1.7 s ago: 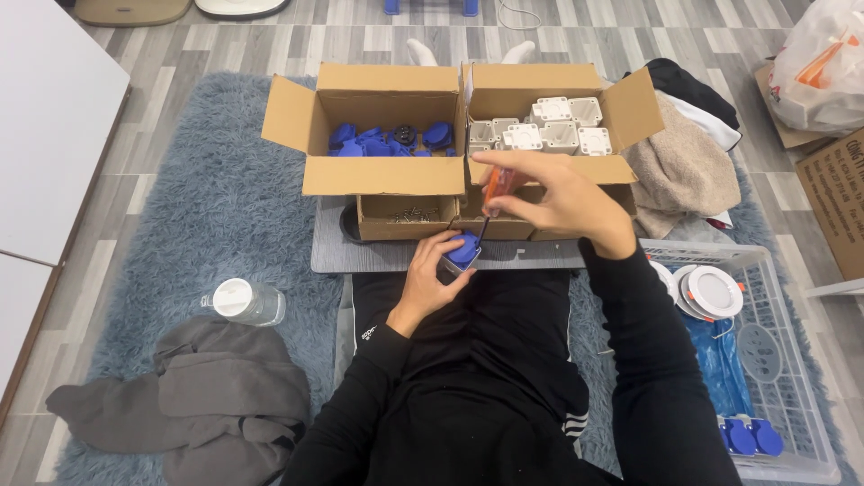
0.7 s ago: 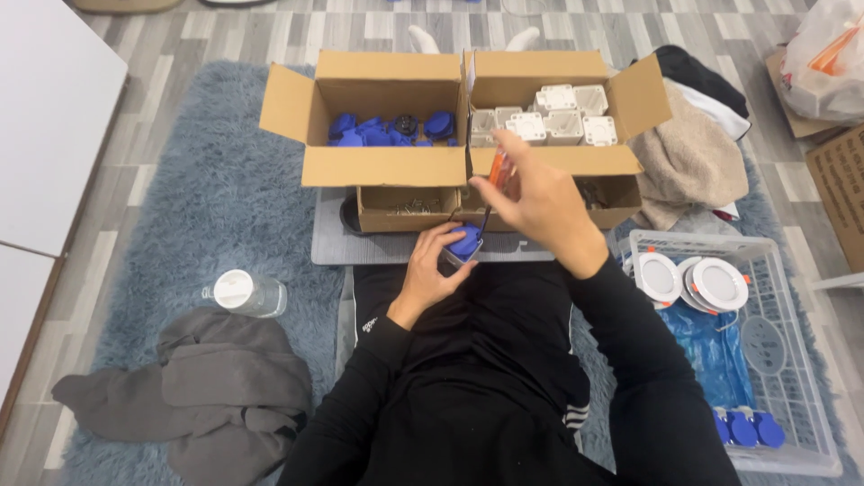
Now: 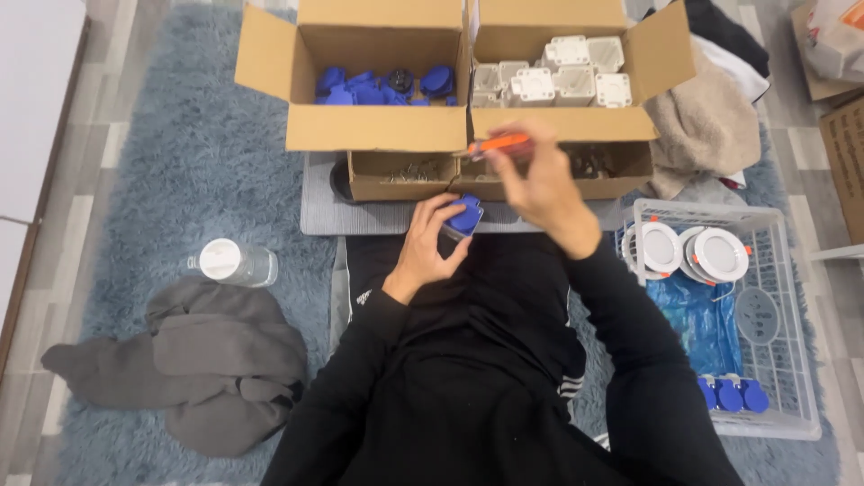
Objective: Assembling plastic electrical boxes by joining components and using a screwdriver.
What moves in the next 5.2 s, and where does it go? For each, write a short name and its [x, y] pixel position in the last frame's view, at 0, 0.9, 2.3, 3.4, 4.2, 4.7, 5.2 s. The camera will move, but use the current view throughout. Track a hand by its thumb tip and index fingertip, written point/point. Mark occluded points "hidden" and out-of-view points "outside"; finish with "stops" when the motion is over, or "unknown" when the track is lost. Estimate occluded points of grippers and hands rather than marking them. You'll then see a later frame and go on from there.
orange-handled screwdriver: [489, 146] [527, 154] [542, 151] [553, 159] [545, 171] [521, 179] [523, 179]
small metal screw: hidden [413, 162] [420, 163] [438, 183] [483, 223] [481, 232] [480, 233]
left hand: [471, 238]/[465, 204] [427, 183]/[412, 155] [418, 169]/[421, 160] [436, 182]/[440, 176] [476, 238]/[465, 203] stops
right hand: [484, 151]/[511, 124] [541, 153]/[575, 131] [575, 146]/[608, 127] [586, 153]/[625, 123] [552, 171]/[586, 114] [535, 183]/[539, 116] [497, 184]/[524, 116]

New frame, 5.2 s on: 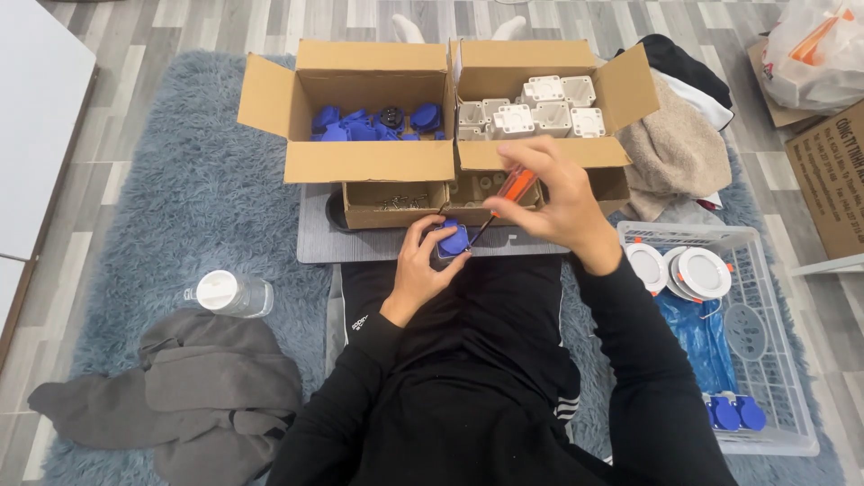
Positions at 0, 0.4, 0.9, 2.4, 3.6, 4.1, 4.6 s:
orange-handled screwdriver: [506, 196] [502, 197] [500, 199] [498, 203] stops
right hand: [483, 201]/[504, 139] [498, 206]/[489, 148] [501, 201]/[489, 140] [485, 208]/[485, 152] [488, 220]/[468, 173] [477, 211]/[476, 159] [475, 209]/[471, 165]

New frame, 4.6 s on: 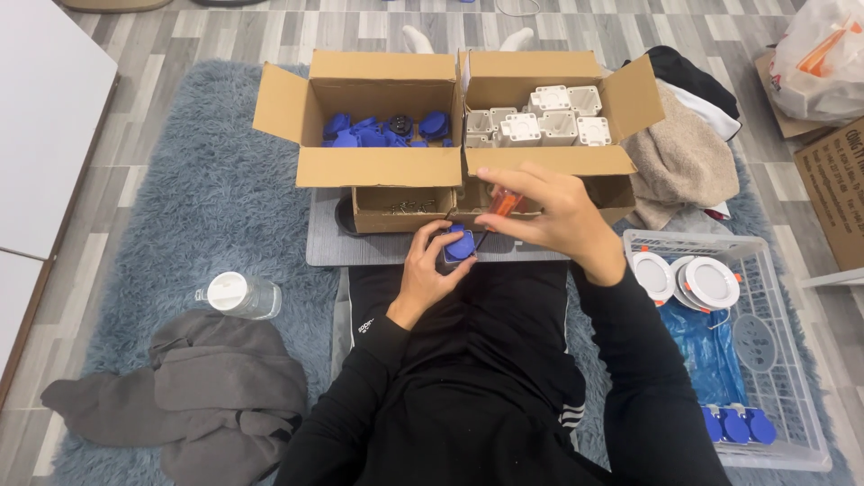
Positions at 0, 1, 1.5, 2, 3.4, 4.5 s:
orange-handled screwdriver: [499, 211] [505, 209] [504, 212] [504, 206] [498, 217] [483, 200]
right hand: [481, 216]/[477, 172] [478, 215]/[483, 170] [508, 222]/[480, 166] [480, 204]/[485, 166] [478, 223]/[485, 178] [491, 200]/[522, 174]

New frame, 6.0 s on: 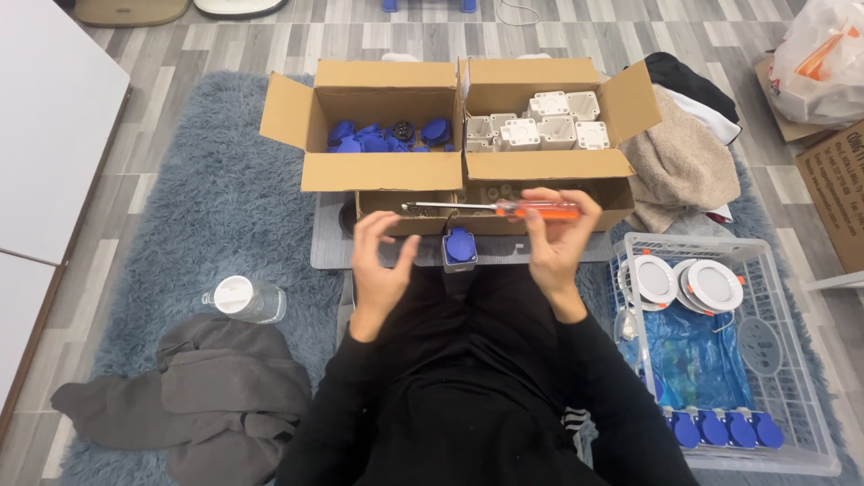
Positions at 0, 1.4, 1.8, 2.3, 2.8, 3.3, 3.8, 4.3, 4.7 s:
orange-handled screwdriver: [510, 209] [527, 266] [526, 267] [527, 274] [530, 267] [471, 272] [433, 263] [391, 221] [398, 212]
small metal screw: [405, 205] [416, 262] [415, 263] [411, 267] [423, 278] [424, 273] [427, 268] [429, 261] [436, 257]
left hand: [423, 239]/[405, 217] [411, 264]/[411, 260] [406, 264]/[408, 260] [404, 262]/[405, 260] [417, 271]/[414, 273] [470, 293]/[469, 260] [447, 277]/[442, 234] [400, 224]/[357, 181] [405, 214]/[366, 169]
right hand: [524, 208]/[557, 190] [558, 265]/[584, 251] [557, 269]/[585, 255] [545, 278]/[580, 268] [552, 267]/[590, 244] [450, 281]/[469, 238] [466, 263]/[470, 227] [441, 266]/[455, 248] [448, 267]/[459, 250]

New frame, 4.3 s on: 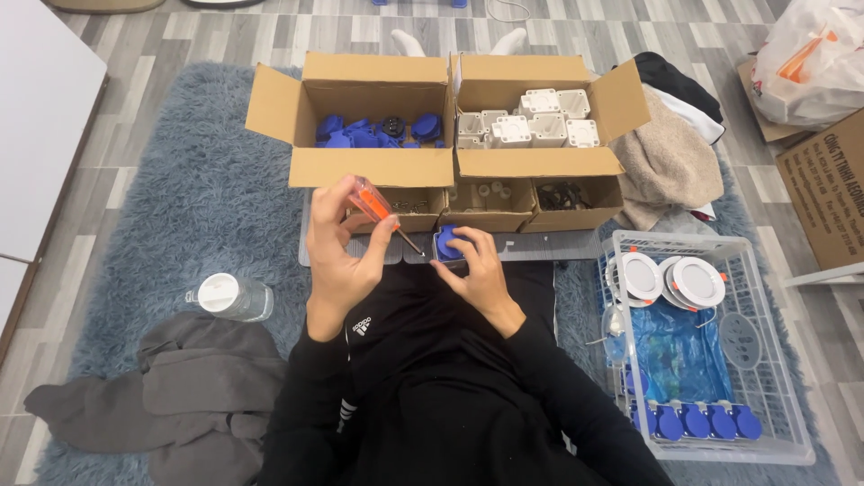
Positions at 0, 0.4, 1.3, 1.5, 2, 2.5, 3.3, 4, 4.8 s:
orange-handled screwdriver: [383, 213] [391, 204] [408, 183] [413, 183] [426, 190] [427, 190] [435, 195] [438, 196] [444, 197]
small metal screw: [423, 254] [429, 250] [437, 233] [437, 234] [438, 242] hidden hidden hidden hidden
left hand: [393, 217]/[350, 172] [398, 206]/[358, 160] [417, 191]/[387, 142] [420, 189]/[392, 141] [447, 191]/[426, 153] [449, 192]/[433, 147] [439, 184]/[448, 148] [460, 196]/[451, 153] [440, 186]/[455, 153]

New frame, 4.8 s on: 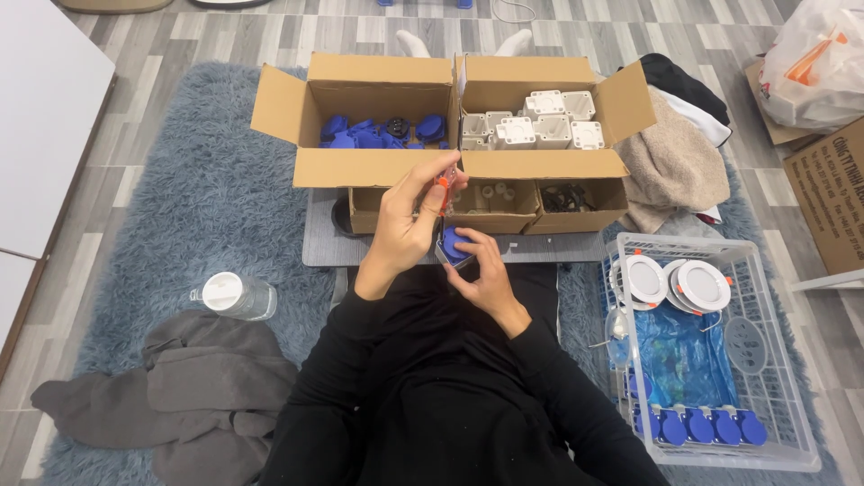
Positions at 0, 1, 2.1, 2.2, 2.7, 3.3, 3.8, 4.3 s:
left hand: [442, 186]/[457, 154] [457, 194]/[465, 159] [464, 202]/[468, 167] [469, 204]/[463, 163] [473, 205]/[468, 166] [460, 198]/[470, 164] [467, 204]/[474, 169] [464, 202]/[477, 167]

